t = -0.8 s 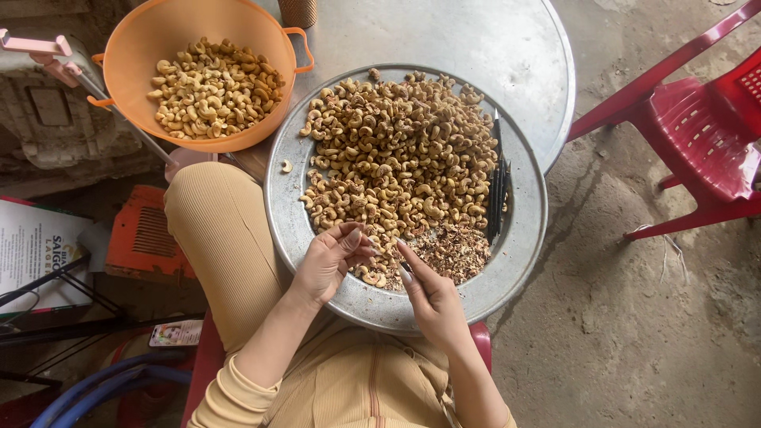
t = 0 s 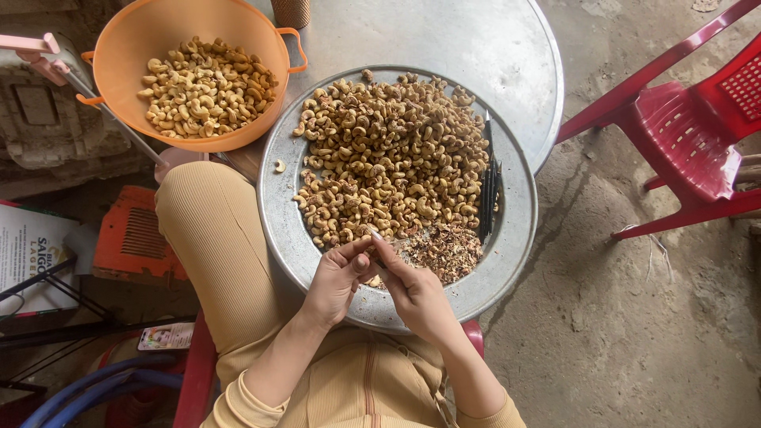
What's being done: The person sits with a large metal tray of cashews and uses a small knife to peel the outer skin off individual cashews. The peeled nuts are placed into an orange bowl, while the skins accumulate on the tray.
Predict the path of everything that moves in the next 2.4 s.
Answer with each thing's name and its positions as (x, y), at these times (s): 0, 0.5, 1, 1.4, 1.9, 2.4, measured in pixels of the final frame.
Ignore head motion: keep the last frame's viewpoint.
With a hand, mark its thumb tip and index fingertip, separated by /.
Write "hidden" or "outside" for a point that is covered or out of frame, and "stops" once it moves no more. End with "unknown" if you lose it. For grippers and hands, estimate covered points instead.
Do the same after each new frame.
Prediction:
left hand: (367, 255)/(375, 239) (365, 250)/(372, 237) (369, 256)/(367, 239) (372, 256)/(375, 241) (369, 259)/(369, 244) (353, 245)/(367, 238)

